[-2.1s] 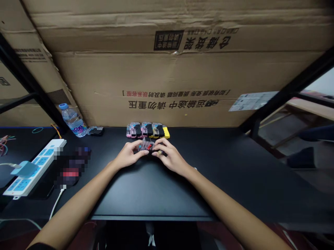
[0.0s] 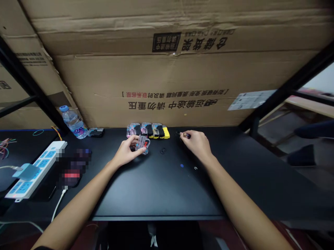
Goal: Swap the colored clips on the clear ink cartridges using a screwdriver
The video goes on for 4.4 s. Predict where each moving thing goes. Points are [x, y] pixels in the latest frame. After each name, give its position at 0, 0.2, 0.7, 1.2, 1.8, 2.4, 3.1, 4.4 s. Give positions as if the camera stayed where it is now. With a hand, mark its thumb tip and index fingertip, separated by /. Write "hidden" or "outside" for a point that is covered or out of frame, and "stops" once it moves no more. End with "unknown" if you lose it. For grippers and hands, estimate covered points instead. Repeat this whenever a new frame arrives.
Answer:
clear ink cartridge with red part: [142, 144] [143, 146] [143, 148] [146, 149] [115, 131] [117, 137] [115, 133] [114, 133]
small black and yellow screwdriver: [186, 135] [185, 135] [157, 158] [157, 159] [180, 137] [184, 137] [183, 136] [167, 146]
left hand: [146, 149]/[141, 142] [148, 152]/[141, 144] [149, 154]/[145, 140] [150, 154]/[147, 140] [115, 129]/[111, 125] [116, 133]/[111, 137] [122, 138]/[122, 131] [138, 142]/[140, 136]
right hand: [182, 134]/[181, 136] [182, 133]/[181, 135] [150, 158]/[146, 146] [150, 159]/[147, 149] [175, 137]/[173, 134] [178, 136]/[180, 134] [178, 136]/[179, 132] [161, 145]/[156, 141]

